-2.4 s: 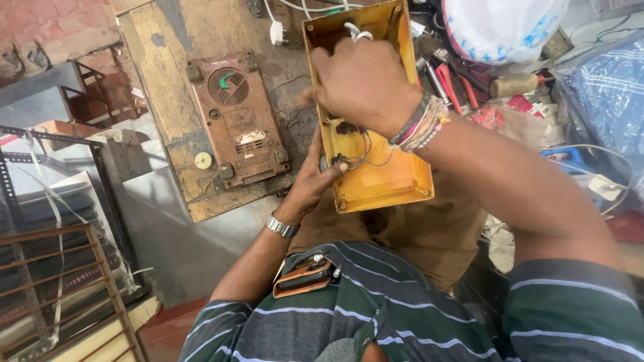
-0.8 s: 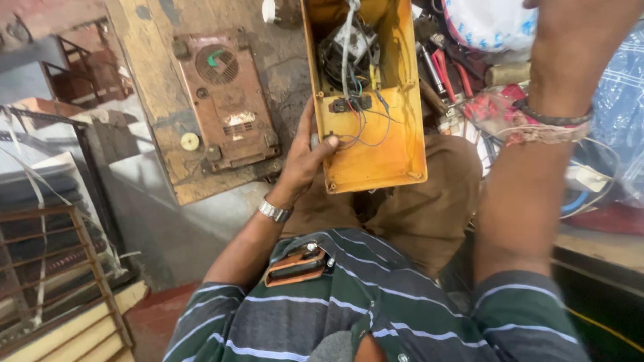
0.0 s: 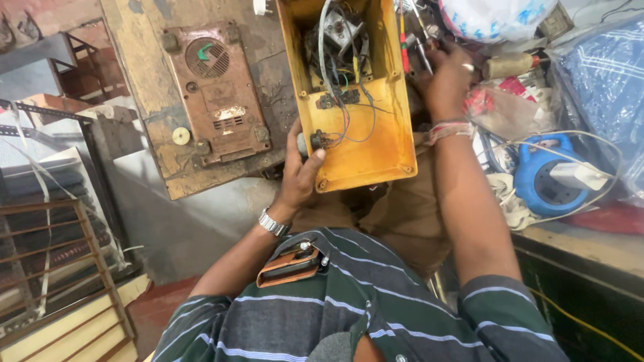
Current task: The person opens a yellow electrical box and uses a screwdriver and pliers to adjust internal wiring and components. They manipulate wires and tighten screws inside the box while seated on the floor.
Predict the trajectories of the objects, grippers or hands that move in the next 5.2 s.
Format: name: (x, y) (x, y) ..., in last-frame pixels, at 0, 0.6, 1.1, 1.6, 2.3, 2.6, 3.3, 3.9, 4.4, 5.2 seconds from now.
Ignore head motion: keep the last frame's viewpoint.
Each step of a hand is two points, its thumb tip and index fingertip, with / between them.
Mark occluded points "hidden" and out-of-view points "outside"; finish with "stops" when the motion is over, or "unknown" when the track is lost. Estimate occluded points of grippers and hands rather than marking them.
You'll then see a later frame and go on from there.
yellow appliance housing box: (347, 88) (363, 79) (374, 76) (372, 80) (374, 78) (367, 78) (367, 78) (379, 81) stops
black-handled screwdriver: hidden hidden hidden hidden hidden hidden hidden (530, 56) (407, 137) (285, 190)
grey control knob: (302, 144) (309, 118) (319, 114) (319, 118) (324, 114) (317, 114) (317, 114) (326, 114) stops
left hand: (322, 152)/(305, 117) (330, 124)/(310, 89) (327, 136)/(317, 94) (327, 130)/(318, 102) (328, 130)/(321, 98) (292, 119)/(286, 100) (319, 138)/(301, 99) (334, 129)/(325, 96) stops
right hand: (427, 74)/(430, 54) (373, 95)/(370, 86) (401, 87)/(396, 81) (405, 83)/(401, 78) (417, 73)/(410, 70) (487, 44)/(495, 37) (436, 72)/(447, 50) (590, 54)/(587, 37) (393, 150)/(434, 122) (276, 210)/(266, 205)

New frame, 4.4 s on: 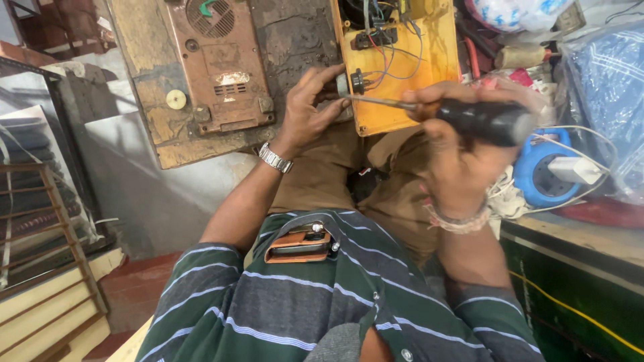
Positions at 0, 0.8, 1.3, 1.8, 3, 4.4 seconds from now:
black-handled screwdriver: (443, 111) (303, 159) (358, 157) (417, 122) (421, 97) (410, 51)
right hand: (427, 124)/(474, 97) (290, 180)/(283, 173) (342, 160)/(360, 150) (394, 132)/(416, 111) (414, 92)/(432, 79) (387, 57)/(393, 46)

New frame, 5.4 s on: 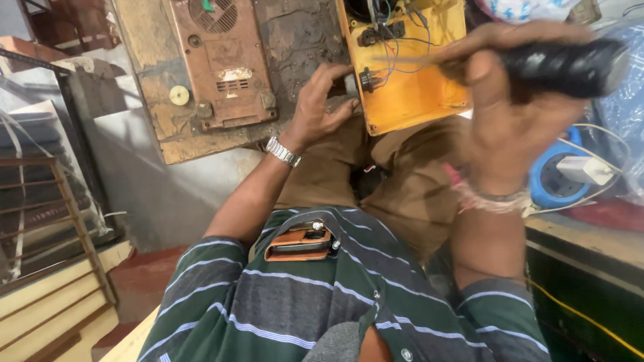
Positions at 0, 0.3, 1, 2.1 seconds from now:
black-handled screwdriver: (503, 64) (542, 40) (477, 56) (398, 130)
left hand: (352, 101)/(348, 70) (358, 103)/(348, 67) (357, 99)/(352, 70) (348, 148)/(350, 136)
right hand: (472, 60)/(498, 50) (514, 57)/(554, 27) (460, 74)/(483, 57) (411, 142)/(426, 112)

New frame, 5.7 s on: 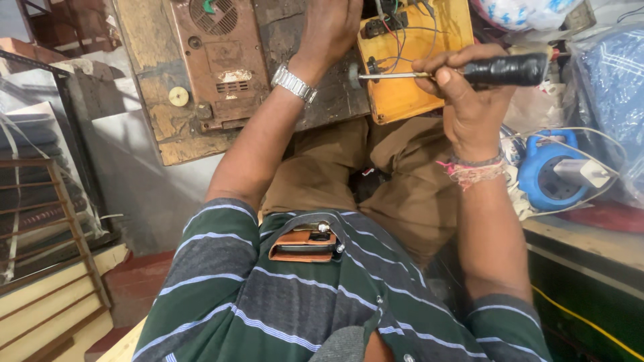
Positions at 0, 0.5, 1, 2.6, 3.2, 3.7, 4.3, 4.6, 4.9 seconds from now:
yellow appliance housing box: hidden (418, 39) (419, 45) (419, 42) (417, 58) stops
black-handled screwdriver: (458, 72) (356, 145) (415, 98) (459, 159) (437, 156) (424, 163) (417, 168) stops
right hand: (438, 72)/(456, 59) (358, 136)/(351, 125) (385, 103)/(392, 93) (434, 155)/(451, 147) (426, 154)/(437, 148) (410, 162)/(421, 156) (403, 164)/(414, 157) stops

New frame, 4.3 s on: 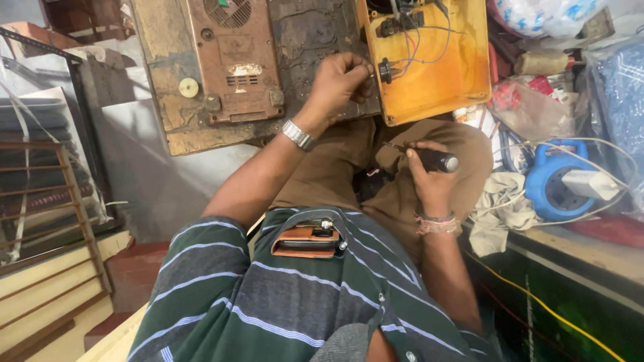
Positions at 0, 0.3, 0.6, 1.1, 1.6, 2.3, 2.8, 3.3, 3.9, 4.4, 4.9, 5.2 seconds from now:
black-handled screwdriver: (423, 156) (421, 156) (422, 154) (417, 154) (418, 155) (443, 134) (519, 42) hidden hidden hidden hidden hidden
red-handled pliers: (491, 59) (491, 59) (491, 59) (491, 59) (491, 59) (491, 59) hidden hidden hidden hidden (497, 49) (449, 86)
left hand: (369, 65)/(368, 72) (330, 65)/(336, 74) (313, 54)/(303, 57) (368, 73)/(362, 71) (357, 68)/(349, 66) (341, 99)/(332, 49) (357, 123)/(358, 92) (358, 128)/(358, 106) (360, 156)/(364, 138) (354, 163)/(357, 146) (357, 166)/(359, 154) (365, 159)/(367, 151)
right hand: (409, 151)/(421, 145) (408, 153)/(419, 145) (407, 151)/(418, 144) (405, 151)/(416, 144) (405, 151)/(414, 144) (431, 128)/(445, 121) (535, 34)/(519, 25) (465, 44)/(483, 38) (486, 36)/(499, 37) (478, 45)/(496, 41) (506, 55)/(488, 48) (476, 91)/(467, 92)

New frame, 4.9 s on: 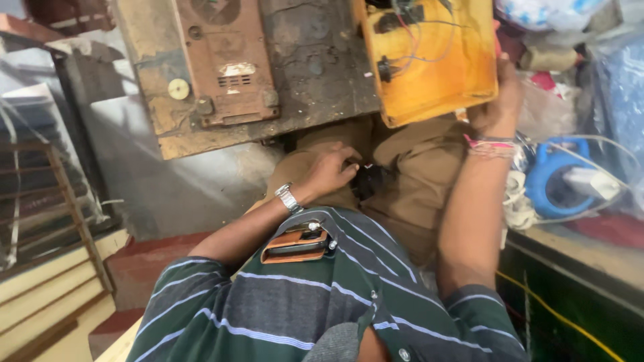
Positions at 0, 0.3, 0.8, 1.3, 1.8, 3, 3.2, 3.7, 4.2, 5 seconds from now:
red-handled pliers: (496, 50) (448, 87) (377, 142) (309, 97) (310, 87) (311, 85) (315, 86) stops
left hand: (356, 168)/(358, 157) (364, 161)/(366, 153) (365, 143)/(374, 141) (317, 126)/(308, 114) (282, 114)/(298, 102) (289, 111)/(303, 87) (291, 116)/(308, 89) (291, 112)/(304, 91) (290, 112)/(309, 87) (298, 111)/(313, 91)
right hand: (505, 56)/(487, 49) (475, 93)/(466, 93) (391, 136)/(380, 140) (432, 120)/(415, 105) (493, 77)/(492, 50) (493, 78)/(497, 49) (493, 78)/(494, 49) (494, 79)/(491, 48) (494, 76)/(489, 50) (492, 77)/(481, 58)

